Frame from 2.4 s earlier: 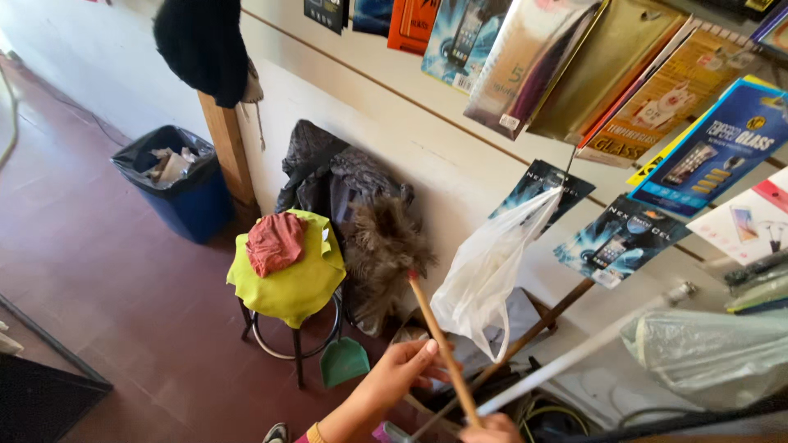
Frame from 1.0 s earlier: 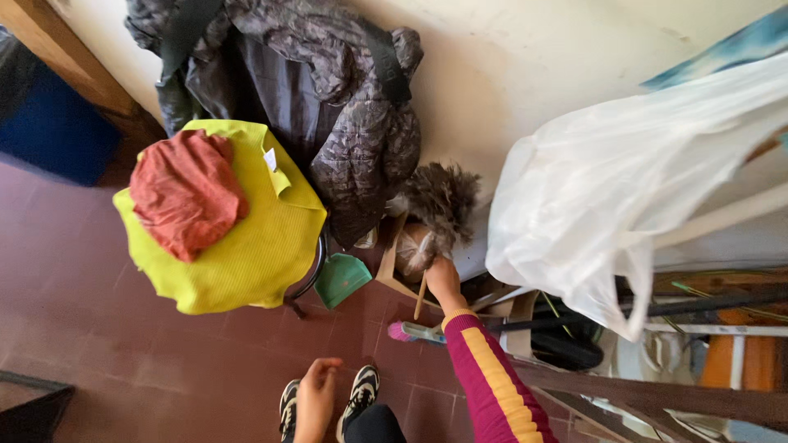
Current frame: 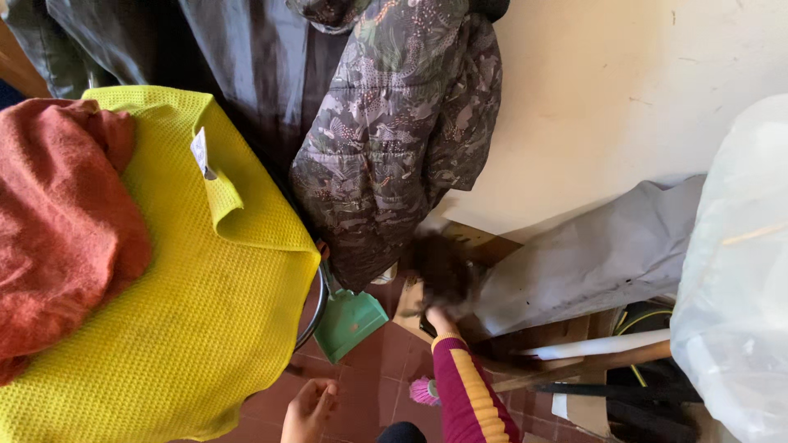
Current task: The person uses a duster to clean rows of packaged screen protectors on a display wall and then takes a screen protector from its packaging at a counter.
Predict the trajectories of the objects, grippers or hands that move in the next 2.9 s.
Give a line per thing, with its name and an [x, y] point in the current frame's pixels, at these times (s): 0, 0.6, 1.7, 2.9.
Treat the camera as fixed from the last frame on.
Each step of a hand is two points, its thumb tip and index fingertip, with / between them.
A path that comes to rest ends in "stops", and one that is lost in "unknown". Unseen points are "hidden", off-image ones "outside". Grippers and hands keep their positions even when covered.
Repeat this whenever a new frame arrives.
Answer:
feather duster with wooden handle: [440, 277] [424, 260] hidden hidden
left hand: [333, 385]/[337, 389] [366, 426]/[357, 404] unknown
right hand: [422, 288]/[430, 290] [410, 337]/[419, 329] unknown

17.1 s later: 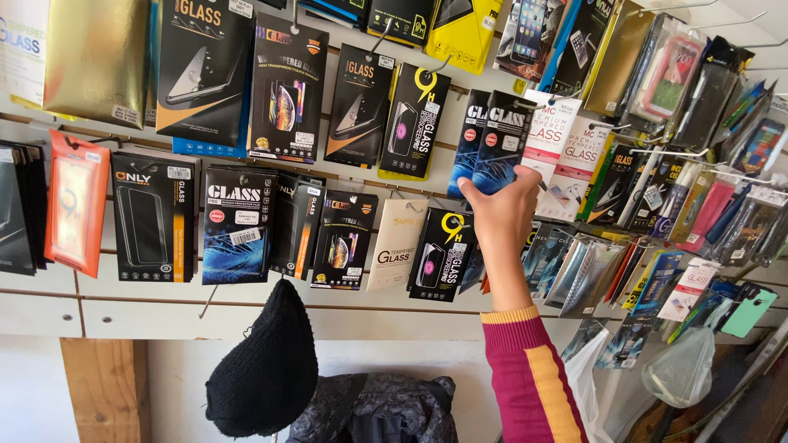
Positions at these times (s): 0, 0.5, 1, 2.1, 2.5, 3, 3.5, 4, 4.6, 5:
black and blue GLASS screen protector package: [502, 143] [534, 146] [493, 286] [359, 441] outside outside outside outside outside outside
right hand: [464, 181]/[518, 172] [492, 190]/[553, 174] [483, 346]/[464, 279] outside/[412, 440] outside outside outside outside outside outside

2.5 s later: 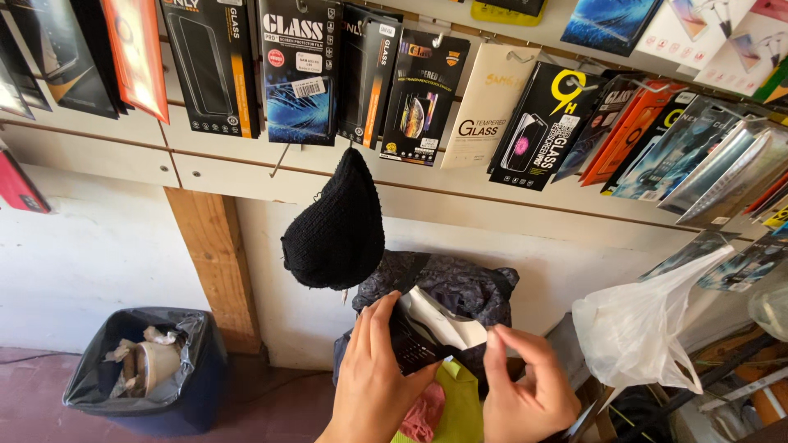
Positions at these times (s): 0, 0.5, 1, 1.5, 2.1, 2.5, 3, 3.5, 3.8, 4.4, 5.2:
black and blue GLASS screen protector package: [421, 332] [413, 353] [408, 358] [403, 360] [400, 357] [394, 351] [394, 355] [397, 357] [392, 350] [385, 341] [382, 340]
left hand: [434, 357]/[394, 296] [421, 359]/[370, 316] [419, 366]/[391, 360] [409, 365]/[382, 369] [415, 362]/[387, 374] [391, 361]/[388, 357] [411, 362]/[383, 368] [412, 364]/[384, 370] [413, 365]/[381, 358] [413, 357]/[376, 309] [410, 371]/[388, 310]
right hand: [494, 331]/[501, 331] [462, 375]/[469, 373] [454, 388]/[467, 389] [449, 394]/[464, 394] [443, 392]/[434, 377] [418, 364]/[428, 356] [429, 365]/[427, 373] [430, 360]/[433, 370] [425, 356]/[434, 369] [411, 335]/[422, 327] [420, 330]/[430, 318]

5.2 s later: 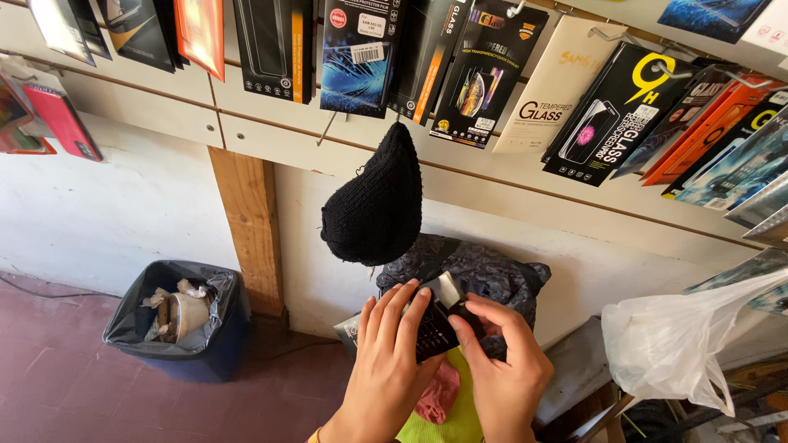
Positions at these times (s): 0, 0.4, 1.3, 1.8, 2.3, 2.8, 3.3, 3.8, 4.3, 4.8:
black and blue GLASS screen protector package: [419, 322] [421, 323] [443, 312] [478, 288] [486, 229] [497, 118] [486, 91] [482, 71] stops
black and blue GLASS screen protector package: [710, 16] [710, 16] [710, 16] [710, 16] [710, 16] [710, 16] [710, 16] [710, 16] [710, 16] outside
left hand: [440, 355]/[426, 293] [446, 351]/[429, 293] [453, 352]/[453, 285] [462, 279]/[485, 244] [485, 180]/[487, 201] [384, 131]/[399, 125] [376, 132]/[397, 144] [379, 142]/[397, 153] [406, 157]/[424, 173] [413, 161]/[428, 176]
right hand: [458, 317]/[470, 306] [460, 321]/[456, 317] [465, 340]/[480, 304] [477, 311]/[472, 301] [479, 266]/[484, 263] [501, 176]/[509, 168] [496, 154]/[506, 144] [495, 146]/[509, 140] outside outside

